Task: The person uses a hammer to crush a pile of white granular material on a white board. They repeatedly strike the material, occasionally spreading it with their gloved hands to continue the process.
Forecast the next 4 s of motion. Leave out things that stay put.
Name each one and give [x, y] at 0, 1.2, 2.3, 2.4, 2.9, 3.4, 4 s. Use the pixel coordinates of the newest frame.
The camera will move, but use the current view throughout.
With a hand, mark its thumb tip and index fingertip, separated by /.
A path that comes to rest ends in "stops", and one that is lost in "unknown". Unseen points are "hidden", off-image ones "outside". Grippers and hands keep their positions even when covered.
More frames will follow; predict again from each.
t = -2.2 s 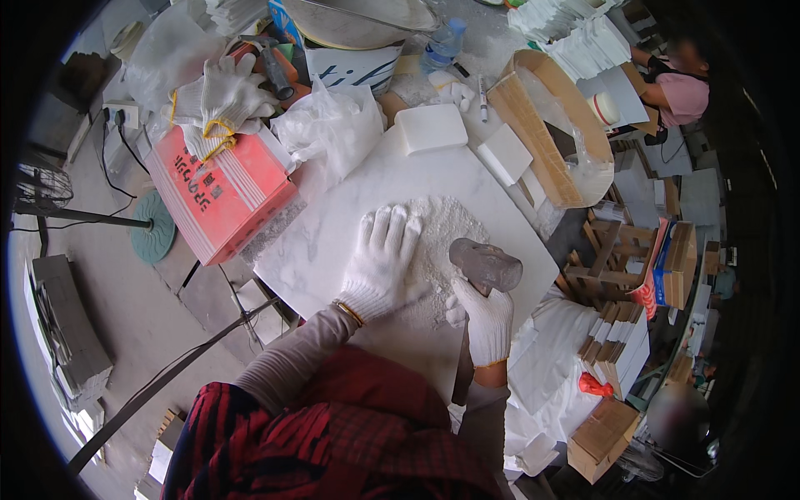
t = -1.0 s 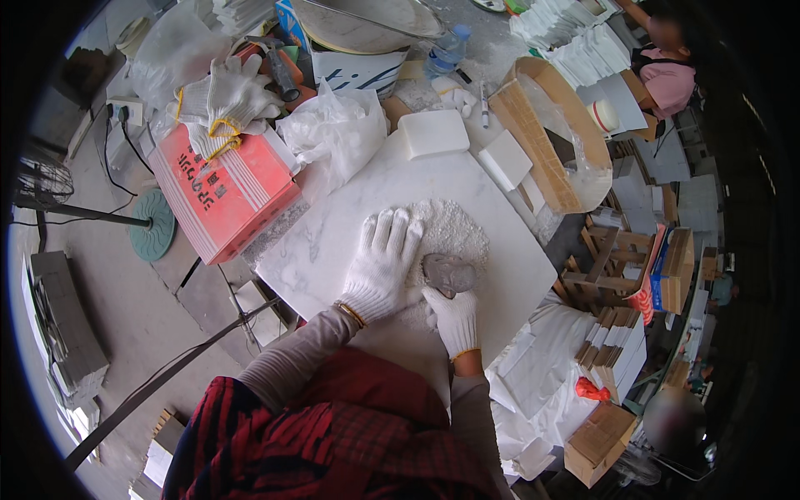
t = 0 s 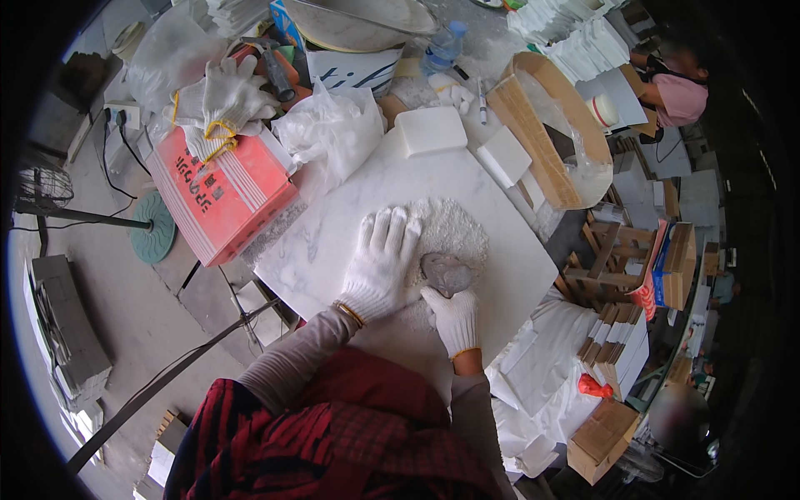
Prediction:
metal-headed hammer: [446, 274] [459, 265] [470, 269] [469, 275] [470, 277] [470, 280] [441, 276]

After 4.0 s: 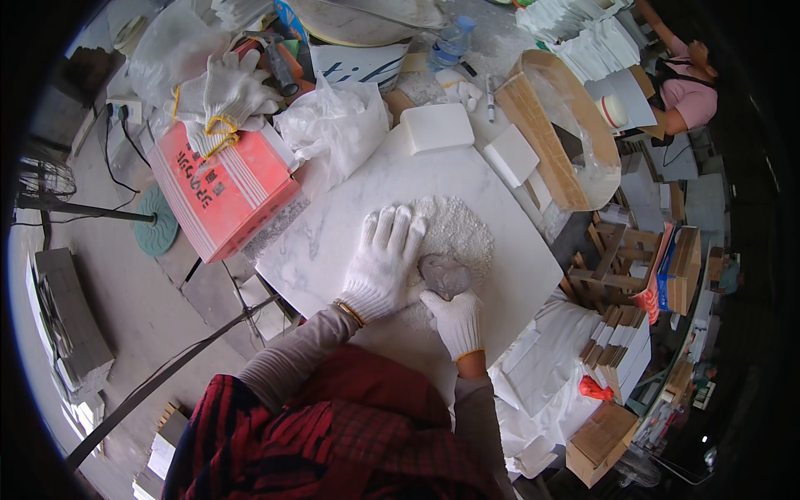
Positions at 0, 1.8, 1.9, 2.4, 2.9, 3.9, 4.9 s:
metal-headed hammer: [445, 276] [473, 276] [450, 278] [453, 275] [452, 276] [449, 279] [478, 268]
right hand: [428, 291]/[434, 293] [440, 294]/[444, 289] [428, 288]/[436, 282] [431, 293]/[440, 286] [432, 297]/[439, 294] [426, 294]/[438, 287] [445, 285]/[451, 286]

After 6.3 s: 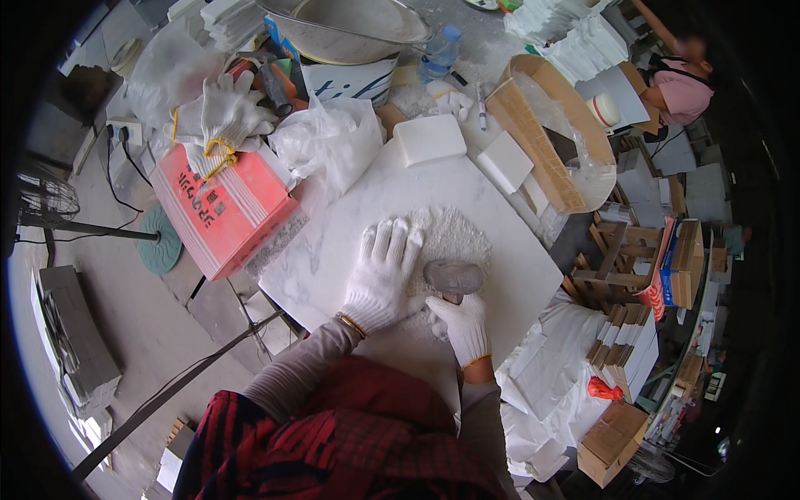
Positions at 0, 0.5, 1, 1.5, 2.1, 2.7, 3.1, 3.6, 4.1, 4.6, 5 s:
metal-headed hammer: [452, 279] [445, 282] [435, 284] [426, 287] [423, 283] [437, 283] [441, 277] [448, 282] [501, 322] [488, 375] [476, 376]
pile of white granules: [445, 249] [445, 249] [445, 249] [450, 265] [400, 277] [412, 272] [412, 262] [435, 252] [427, 260] [436, 268] [436, 253]
left hand: [425, 294]/[415, 230] [418, 296]/[415, 229] [420, 235]/[408, 188] [454, 253]/[458, 229] [476, 266]/[486, 247] [485, 262]/[490, 257] [392, 252]/[392, 205] [431, 284]/[414, 233] [401, 353]/[432, 315] [375, 252]/[362, 203] [451, 326]/[472, 290]
right hand: [430, 298]/[436, 297] [423, 298]/[438, 287] [417, 295]/[430, 288] [415, 294]/[428, 291] [419, 290]/[430, 291] [417, 293]/[431, 284] [424, 288]/[440, 280] [428, 286]/[439, 284] [475, 331]/[477, 330] [468, 378]/[465, 383] [459, 376]/[455, 379]

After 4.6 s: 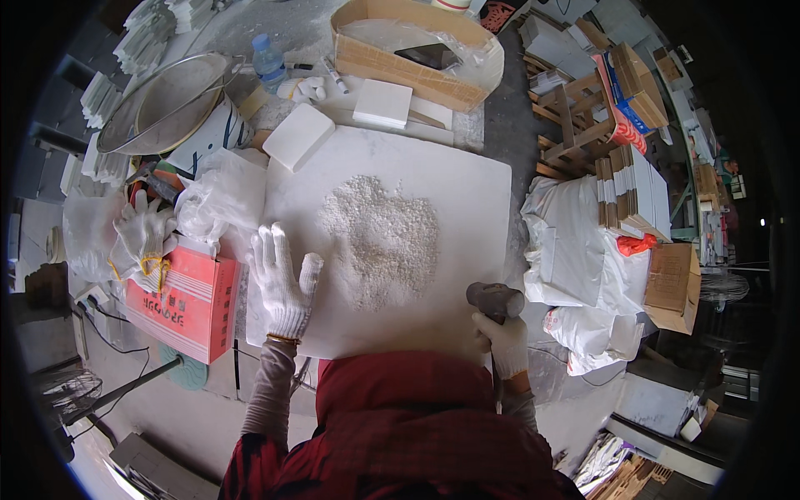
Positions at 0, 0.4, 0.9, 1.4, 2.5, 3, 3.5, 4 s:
metal-headed hammer: [495, 301] [486, 308] [480, 313] [481, 313] [485, 313] [488, 313] stops
pile of white granules: [379, 237] [371, 224] [364, 236] [357, 233] [364, 240] [352, 237] [366, 256] [369, 251]
left hand: [319, 259]/[282, 227] [422, 279]/[418, 236] [450, 273]/[460, 238] [406, 233]/[399, 204] [416, 251]/[403, 217] [431, 260]/[432, 232] [371, 202]/[363, 164] [345, 198]/[345, 171]

